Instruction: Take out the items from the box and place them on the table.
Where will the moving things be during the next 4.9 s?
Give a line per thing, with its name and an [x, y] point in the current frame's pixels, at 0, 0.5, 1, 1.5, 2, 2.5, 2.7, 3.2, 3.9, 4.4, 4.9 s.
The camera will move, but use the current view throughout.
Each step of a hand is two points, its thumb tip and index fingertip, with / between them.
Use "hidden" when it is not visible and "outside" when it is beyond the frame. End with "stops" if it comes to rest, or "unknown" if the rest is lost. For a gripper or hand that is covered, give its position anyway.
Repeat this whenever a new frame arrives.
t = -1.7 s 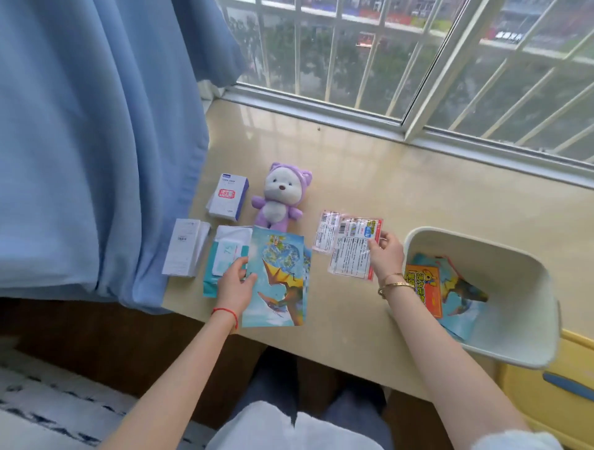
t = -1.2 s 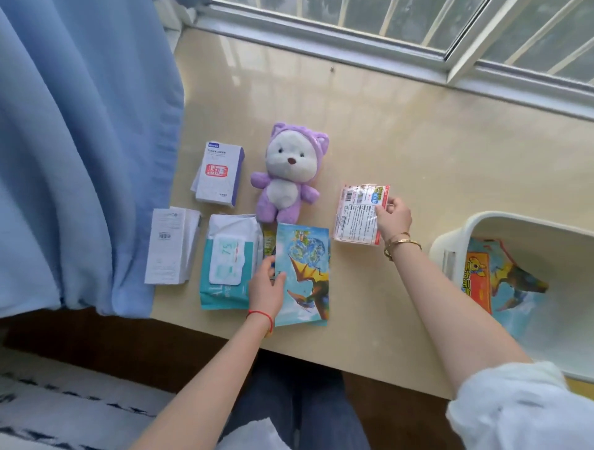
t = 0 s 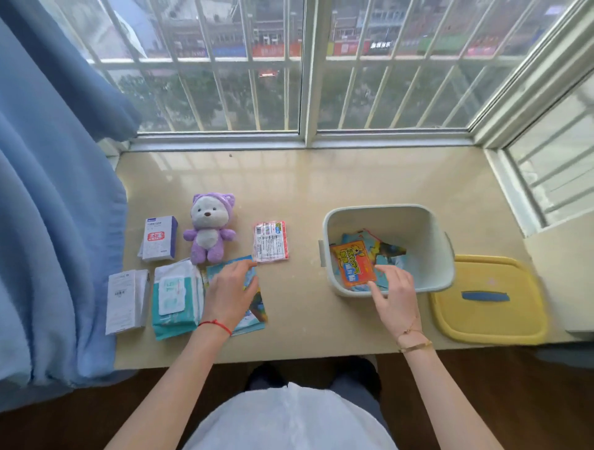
orange heat patch packet: [354, 263] [354, 263] [354, 263] [354, 263] [358, 260] [356, 246] [342, 245] [244, 270] [256, 231] [264, 240] [265, 240]
blue dinosaur pouch: [382, 254] [382, 254] [382, 254] [382, 254] [384, 257] [390, 245] [389, 236] [306, 247] [283, 274] [296, 281] [256, 287]
left hand: [254, 277]/[255, 264] [364, 257]/[359, 246] [361, 256]/[346, 252] [356, 268]/[337, 263] [359, 259]/[338, 259] [356, 244]/[341, 240] [342, 242]/[328, 236] [240, 270]/[222, 263] [247, 229]/[240, 221] [252, 241]/[246, 231] [206, 277]/[205, 269]
right hand: [370, 283]/[375, 268] [453, 261]/[452, 248] [400, 242]/[399, 232] [382, 252]/[383, 246] [392, 247]/[384, 244] [404, 244]/[401, 238] [410, 236]/[409, 232] [329, 248]/[329, 242] [299, 276]/[298, 273] [311, 285]/[313, 281] [272, 289]/[273, 284]

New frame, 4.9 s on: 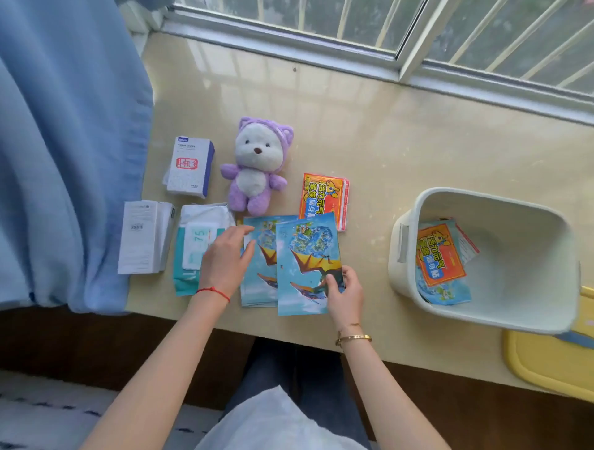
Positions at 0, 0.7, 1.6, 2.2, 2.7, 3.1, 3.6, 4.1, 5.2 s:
blue dinosaur pouch: [308, 264] [276, 259] [276, 259] [276, 259] [276, 259] [276, 259] hidden hidden hidden
orange heat patch packet: [440, 253] [440, 253] [440, 253] [437, 254] [480, 251] [511, 257] [381, 223] [336, 199] [321, 201]
blue dinosaur pouch: [445, 286] [445, 286] [445, 286] [445, 286] [452, 259] [475, 254] [293, 265] [277, 262] [275, 261]
left hand: [252, 242]/[252, 230] [252, 272]/[252, 257] [454, 263]/[442, 248] [430, 269]/[409, 256] [443, 256]/[439, 250] [447, 251]/[436, 233] [263, 264]/[253, 246] [257, 260]/[253, 248] [376, 266]/[371, 250]
right hand: [330, 275]/[333, 270] [335, 279]/[341, 264] [493, 267]/[497, 254] [445, 259]/[465, 244] [489, 254]/[494, 248] [530, 261]/[533, 253] [396, 232]/[399, 220] [342, 205]/[344, 195] [492, 277]/[505, 260]

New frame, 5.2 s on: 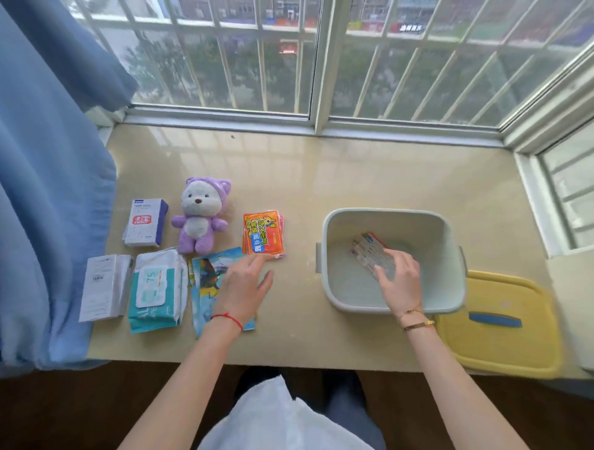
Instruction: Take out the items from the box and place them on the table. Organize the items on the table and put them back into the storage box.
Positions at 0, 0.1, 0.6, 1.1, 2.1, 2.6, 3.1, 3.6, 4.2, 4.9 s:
red and white heat patch packet: [371, 254] [371, 254] [371, 254] [366, 256] [271, 228] [260, 233] hidden hidden hidden hidden
left hand: [271, 270]/[271, 260] [298, 268]/[297, 257] [346, 263]/[345, 249] [334, 263]/[331, 251] [189, 260]/[191, 251] [190, 269]/[191, 258] [213, 295]/[194, 280] [222, 297]/[189, 285] [227, 295]/[191, 290] [205, 288]/[198, 275]
right hand: [378, 268]/[385, 253] [397, 268]/[404, 255] [388, 257]/[397, 245] [376, 256]/[383, 245] [273, 232]/[278, 225] [263, 235]/[271, 230] [254, 241]/[283, 234] [256, 241]/[278, 231] [257, 241]/[278, 231] [264, 235]/[275, 225]

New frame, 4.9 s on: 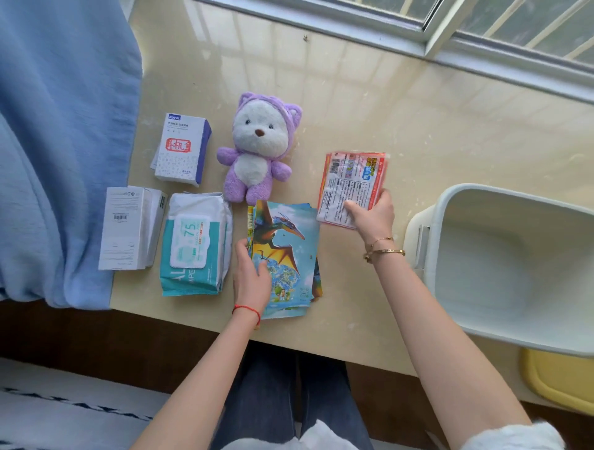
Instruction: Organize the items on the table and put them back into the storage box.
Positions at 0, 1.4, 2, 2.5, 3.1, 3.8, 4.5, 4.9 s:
stack of blue dinosaur pouches: [283, 260] [460, 262] stops
stack of heat patch packets: [352, 189] [490, 274] [503, 273] stops
teal and white wet wipes pack: [193, 244] [193, 244] [193, 244] [193, 244] [193, 244] [219, 248] [266, 260] [361, 286]
teal and white wet wipes pack: [226, 245] [226, 245] [226, 245] [226, 245] [226, 245] [226, 245] [205, 243] [265, 235]
left hand: [262, 260]/[254, 240] [439, 261]/[426, 235] [466, 266]/[459, 235] [366, 298]/[365, 271] [120, 258]/[117, 236] [167, 255]/[162, 234] [201, 261]/[179, 237] [262, 259]/[232, 225]
right hand: [348, 202]/[364, 190] [495, 288]/[505, 278] [534, 287]/[544, 272] [492, 277]/[493, 255] [209, 257]/[240, 235] [201, 261]/[239, 247] [255, 266]/[292, 254] [354, 292]/[389, 279]

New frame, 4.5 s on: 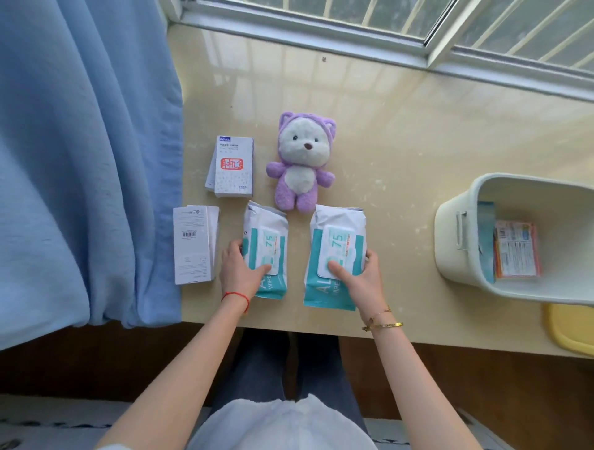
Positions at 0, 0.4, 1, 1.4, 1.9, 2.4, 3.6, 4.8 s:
teal and white wet wipes pack: [335, 257] [428, 264] [580, 247] [522, 244] [509, 246] [509, 276] stops
teal and white wet wipes pack: [265, 251] [340, 233] [514, 238] [480, 242] [476, 245] [486, 256] stops
white carton with barcode: [191, 244] [191, 244] [191, 244] [191, 244] [191, 244] [191, 244] [191, 244] [394, 240]
long white carton: [213, 241] [213, 241] [213, 241] [213, 241] [213, 241] [213, 241] hidden [321, 238]
left hand: [271, 265]/[247, 246] [354, 252]/[324, 227] [540, 250]/[511, 230] [494, 249]/[471, 233] [485, 257]/[458, 237] [461, 251]/[453, 231] [163, 254]/[158, 240] [325, 262]/[302, 226]
right hand: [330, 263]/[354, 249] [432, 270]/[453, 258] outside [533, 248]/[548, 237] [521, 252]/[541, 239] [538, 245]/[539, 226] [186, 251]/[217, 229] [395, 253]/[413, 233]

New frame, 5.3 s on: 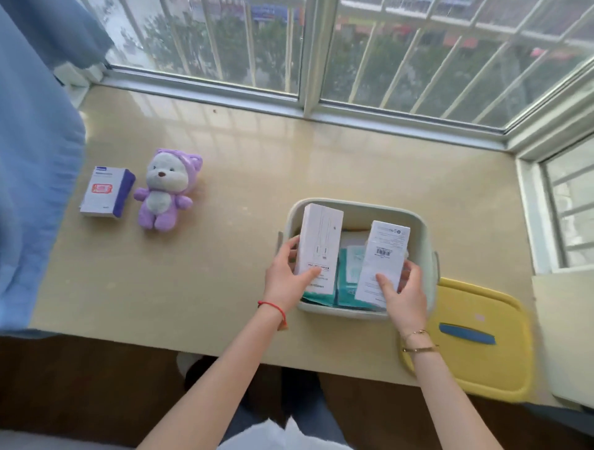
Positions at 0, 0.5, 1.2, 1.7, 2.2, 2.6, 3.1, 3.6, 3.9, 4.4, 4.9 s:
long white carton: [319, 249] [355, 260] [352, 264] stops
white and blue box with red stamp: [106, 191] [106, 191] [106, 191] [106, 191] [106, 191] [105, 188] [112, 191] [165, 200] [252, 224] [361, 247] [348, 247]
white and blue box with QR code: [85, 194] [85, 194] [85, 194] [85, 194] [85, 194] [85, 194] [90, 187] [112, 192] [187, 202] [319, 238] [321, 245]
left hand: [318, 270]/[301, 238] [357, 275]/[339, 253] [309, 256]/[303, 242] [116, 249]/[111, 234] [20, 205]/[22, 197] [63, 194]/[61, 189] [84, 204]/[83, 199] [97, 213]/[97, 194] [174, 228]/[173, 208] [310, 257]/[301, 240] [313, 258]/[308, 248]
right hand: [378, 274]/[398, 262] [388, 270]/[400, 259] [368, 256]/[375, 240] [240, 240]/[250, 223] [87, 196]/[106, 189] [84, 194]/[111, 187] [95, 198]/[117, 183] [146, 209]/[171, 190] [238, 236]/[264, 217] [362, 257]/[381, 241] [349, 256]/[369, 245]

